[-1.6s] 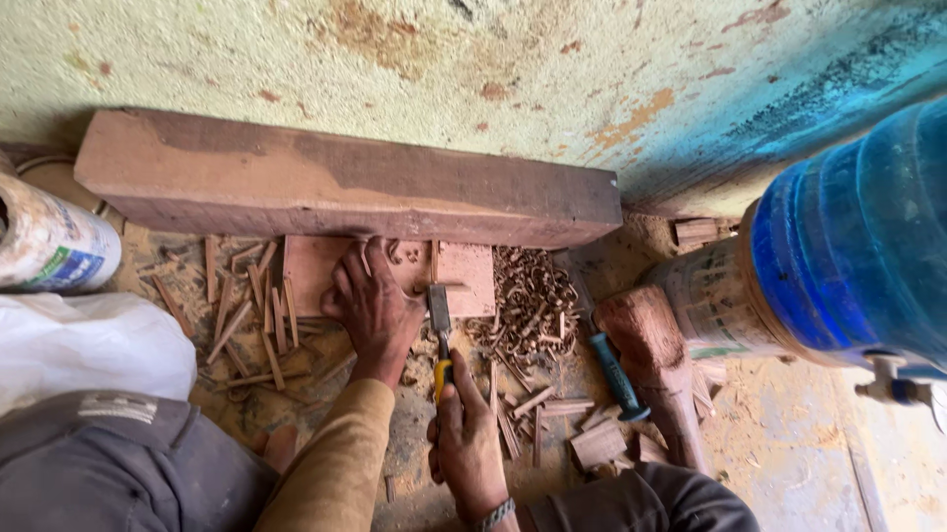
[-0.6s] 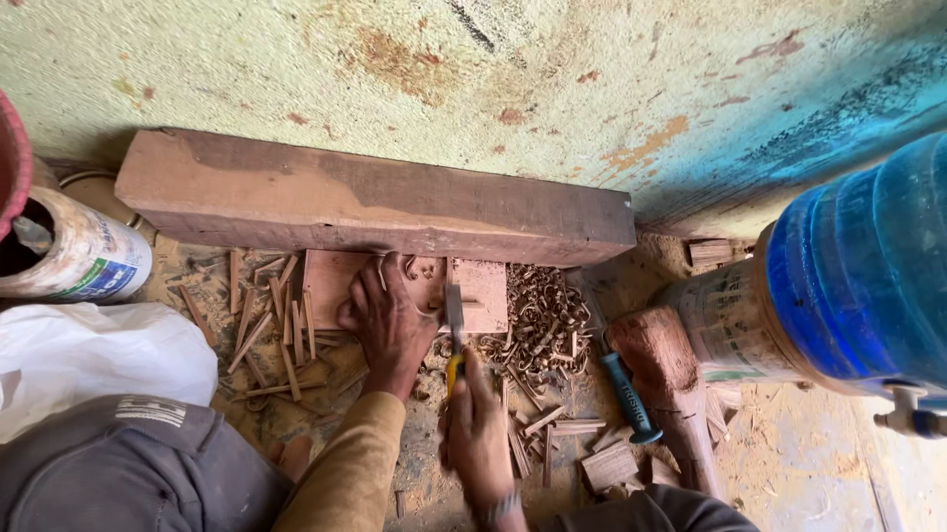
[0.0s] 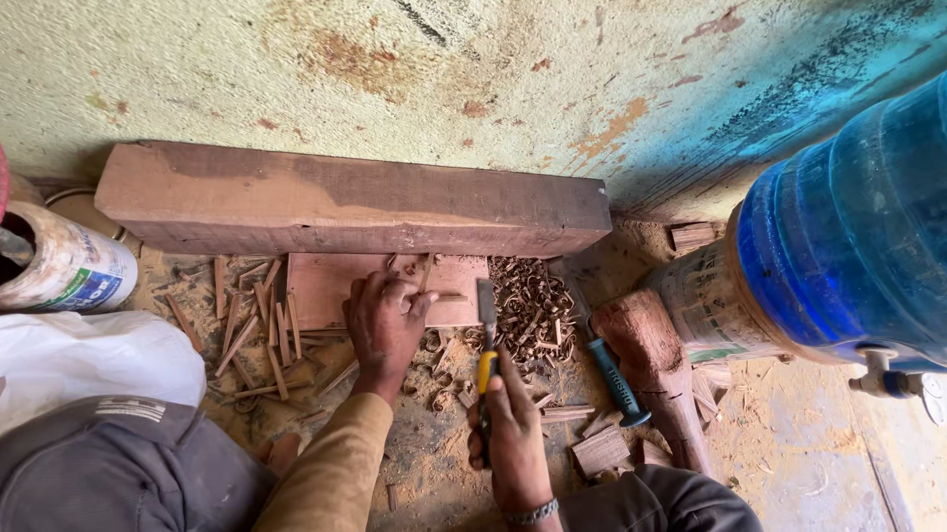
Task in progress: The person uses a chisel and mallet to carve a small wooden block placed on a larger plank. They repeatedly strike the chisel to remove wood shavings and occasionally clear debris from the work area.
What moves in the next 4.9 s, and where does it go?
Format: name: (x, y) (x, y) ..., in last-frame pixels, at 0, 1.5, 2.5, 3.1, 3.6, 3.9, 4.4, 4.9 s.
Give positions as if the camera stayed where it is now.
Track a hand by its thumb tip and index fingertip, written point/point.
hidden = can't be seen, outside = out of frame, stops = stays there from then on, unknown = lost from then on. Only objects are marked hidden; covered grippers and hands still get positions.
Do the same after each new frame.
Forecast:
yellow-handled chisel: (488, 358) (430, 357) (430, 351) (429, 343) (442, 358) (433, 329) (440, 368) (435, 342)
left hand: (432, 300)/(412, 292) (417, 303)/(384, 242) (407, 299)/(383, 238) (402, 305)/(378, 242) (443, 307)/(383, 253) (425, 313)/(382, 252) (435, 305)/(380, 250) (410, 312)/(380, 247)
right hand: (497, 383)/(502, 351) (429, 382)/(440, 354) (431, 368)/(445, 341) (435, 367)/(443, 339) (447, 375)/(453, 346) (438, 349)/(447, 324) (448, 381)/(451, 351) (442, 363)/(447, 338)

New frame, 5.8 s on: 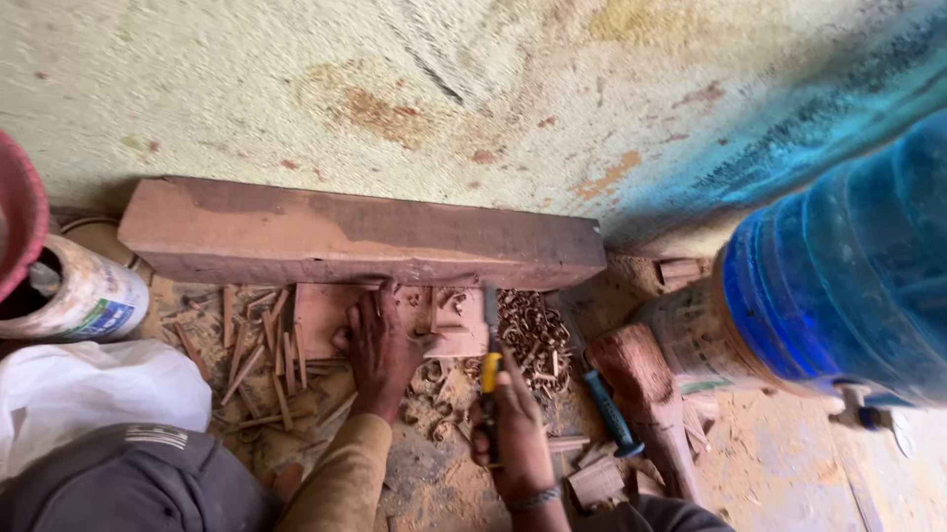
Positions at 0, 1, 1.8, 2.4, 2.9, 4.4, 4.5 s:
yellow-handled chisel: (491, 359) (463, 393) (442, 400) (439, 383) (445, 360) (508, 388) (513, 391)
thin wooden peg: (432, 309) (430, 305) (434, 304) (432, 300) (431, 292) (414, 301) (413, 301)
left hand: (442, 345)/(387, 281) (436, 339)/(402, 294) (417, 343)/(391, 286) (402, 335)/(389, 285) (440, 337)/(389, 289) (410, 317)/(403, 308) (406, 315)/(396, 307)
right hand: (505, 380)/(503, 348) (467, 419)/(477, 383) (442, 414)/(448, 385) (440, 394)/(449, 363) (449, 378)/(454, 352) (517, 411)/(518, 377) (520, 411)/(522, 377)

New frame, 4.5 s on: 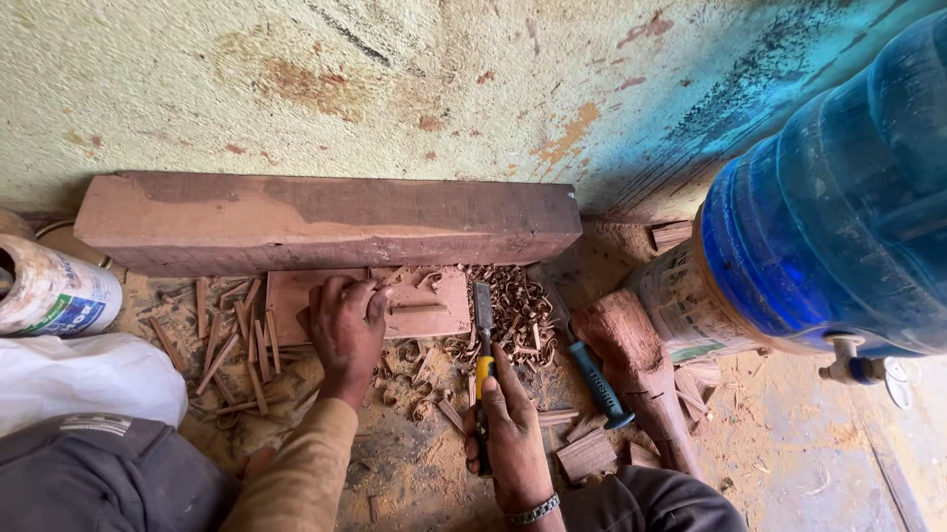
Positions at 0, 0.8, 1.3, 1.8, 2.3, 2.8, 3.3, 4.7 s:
yellow-handled chisel: (485, 362) (447, 364) (428, 371) (452, 360) (423, 370) (413, 355) (419, 337) (415, 332)
thin wooden peg: (389, 281) (402, 286) (411, 285) (408, 284) (412, 283) (407, 278) (407, 280) (407, 267)
left hand: (383, 295)/(373, 288) (413, 314)/(366, 279) (416, 311)/(363, 275) (410, 310)/(392, 304) (413, 317)/(368, 269) (402, 321)/(363, 269) (418, 312)/(358, 269) (426, 299)/(357, 263)
right hand: (490, 381)/(497, 349) (452, 382)/(458, 352) (426, 393)/(441, 361) (455, 383)/(463, 348) (422, 394)/(440, 359) (413, 370)/(425, 339) (417, 355)/(427, 330) (412, 351)/(423, 324)

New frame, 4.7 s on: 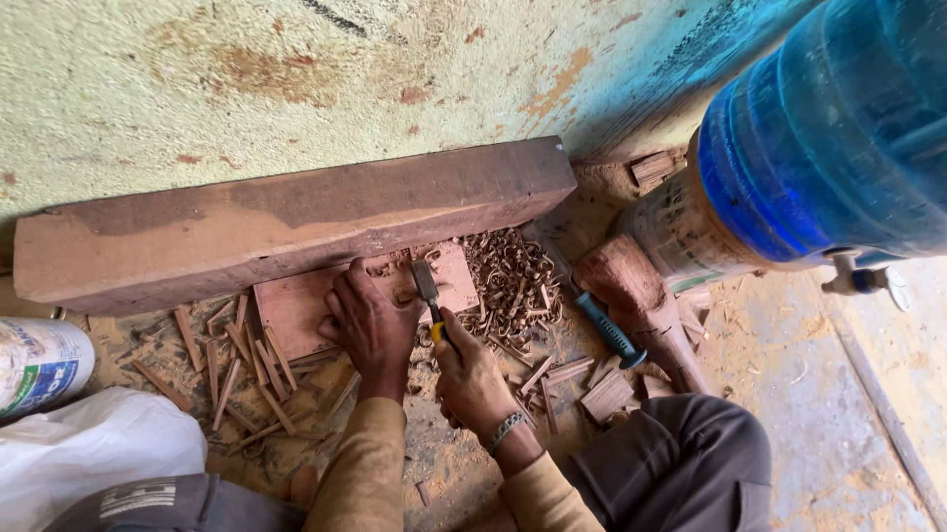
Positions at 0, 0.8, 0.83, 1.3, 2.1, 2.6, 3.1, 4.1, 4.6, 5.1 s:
yellow-handled chisel: (438, 327) (520, 345) (524, 352) (546, 348) (618, 338) (673, 347) (650, 342) (586, 344) (555, 344) (488, 353)
thin wooden peg: (410, 259) (408, 272) (407, 270) (400, 265) (297, 323) (226, 364) stops
thin wooden peg: hidden (497, 381) (497, 381) (497, 381) (497, 381) (497, 381) (508, 366) (385, 288) (409, 278) (408, 278)
left hand: (438, 289)/(357, 263) (417, 300)/(385, 261) (413, 292)/(388, 261) (392, 270)/(383, 242) (276, 356)/(273, 323) (410, 386)/(427, 347) (480, 383)/(506, 364) (400, 285)/(394, 284) (424, 312)/(390, 291) (422, 307)/(387, 275)
right hand: (441, 347)/(442, 315) (530, 365)/(527, 327) (534, 369)/(532, 332) (559, 367)/(554, 325) (612, 360)/(596, 358) (684, 369)/(652, 342) (660, 365)/(634, 347) (593, 361)/(573, 347) (560, 362)/(546, 352) (492, 371)/(485, 363)

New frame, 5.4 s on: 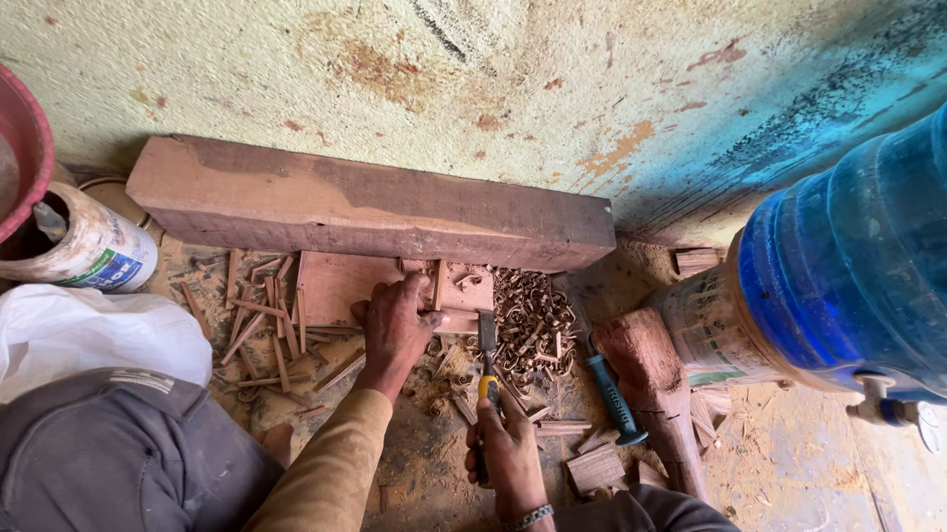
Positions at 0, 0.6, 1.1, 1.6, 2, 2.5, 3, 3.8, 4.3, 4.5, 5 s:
yellow-handled chisel: (488, 381) (454, 386) (443, 381) (447, 348) (443, 367) (443, 358) (496, 364) (464, 383) (446, 384) (443, 379) (445, 369)
left hand: (442, 317)/(425, 278) (431, 317)/(412, 278) (428, 312)/(396, 261) (432, 316)/(395, 264) (432, 306)/(396, 261) (431, 306)/(391, 261) (439, 313)/(429, 273) (445, 328)/(402, 266) (429, 328)/(391, 259) (421, 321)/(382, 258) (437, 305)/(372, 248)
right hand: (485, 399)/(480, 393) (455, 413)/(467, 379) (440, 399)/(453, 371) (448, 364)/(457, 338) (444, 385)/(454, 361) (446, 378)/(459, 349) (492, 382)/(508, 354) (467, 411)/(478, 375) (443, 407)/(460, 374) (440, 393)/(453, 363) (446, 401)/(457, 372)

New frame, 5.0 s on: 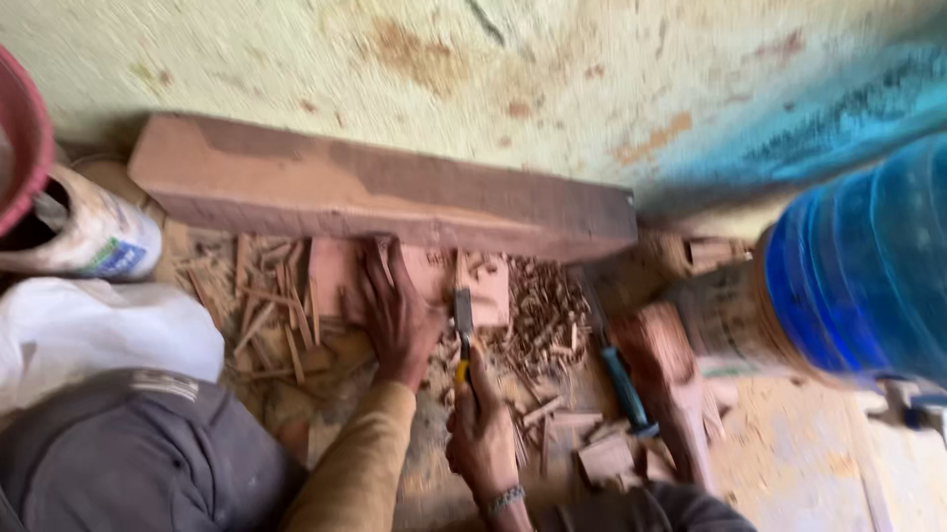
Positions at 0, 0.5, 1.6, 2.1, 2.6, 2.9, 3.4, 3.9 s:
yellow-handled chisel: (463, 362) (455, 355) (463, 347) (475, 323) (467, 377) (468, 368) (471, 330) (535, 375)
left hand: (454, 295)/(389, 235) (445, 308)/(394, 241) (455, 289)/(393, 231) (466, 304)/(394, 233) (463, 308)/(391, 238) (458, 307)/(392, 236) (460, 304)/(428, 259) (456, 303)/(438, 294)
right hand: (466, 396)/(475, 364) (455, 379)/(466, 348) (468, 342)/(475, 308) (487, 335)/(486, 322) (460, 426)/(485, 370) (468, 388)/(475, 352) (478, 358)/(485, 325) (541, 403)/(550, 366)

